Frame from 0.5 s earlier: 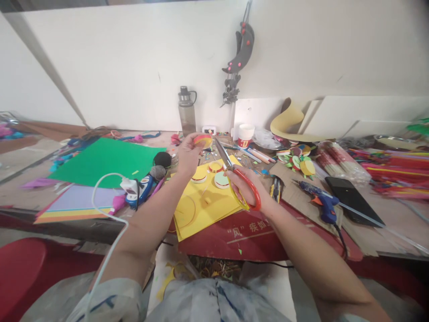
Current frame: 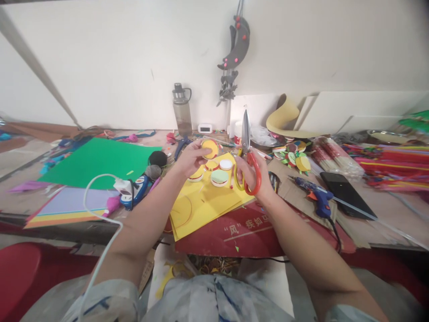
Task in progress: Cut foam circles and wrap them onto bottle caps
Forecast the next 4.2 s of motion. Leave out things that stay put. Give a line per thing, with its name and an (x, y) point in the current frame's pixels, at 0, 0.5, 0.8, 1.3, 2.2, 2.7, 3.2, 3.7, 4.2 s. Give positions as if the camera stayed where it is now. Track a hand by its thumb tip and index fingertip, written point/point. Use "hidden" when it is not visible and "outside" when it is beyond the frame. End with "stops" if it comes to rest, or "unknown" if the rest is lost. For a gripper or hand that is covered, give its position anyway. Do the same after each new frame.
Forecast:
red-handled scissors: (246, 157) (240, 161) (241, 162) (233, 196) (222, 202) stops
yellow foam circle: (210, 148) (218, 160) (216, 156) (191, 140) (206, 150) (199, 145) (206, 149) (206, 149) (216, 156)
white bottle cap: (226, 165) (226, 165) (226, 165) (226, 165) (226, 165) (226, 165) (226, 165) (230, 158) (222, 151)
left hand: (215, 152)/(212, 145) (223, 167)/(222, 157) (221, 160)/(217, 154) (195, 142)/(189, 137) (210, 153)/(205, 147) (202, 146)/(198, 142) (209, 151)/(205, 145) (204, 146)/(206, 144) (217, 148)/(219, 146)
right hand: (231, 154)/(236, 156) (224, 159)/(234, 169) (225, 161)/(235, 168) (219, 206)/(221, 196) (227, 172)/(226, 174) (240, 160)/(238, 161) (232, 165)/(231, 156) (230, 162)/(231, 154) (220, 158)/(223, 142)

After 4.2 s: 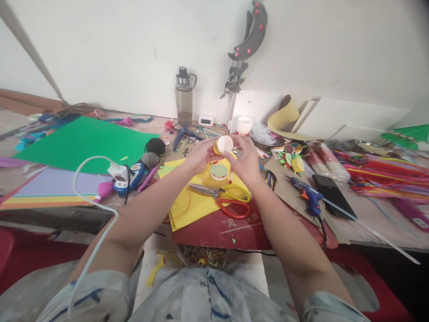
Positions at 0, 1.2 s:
left hand: (220, 141)/(223, 139) (228, 153)/(231, 140)

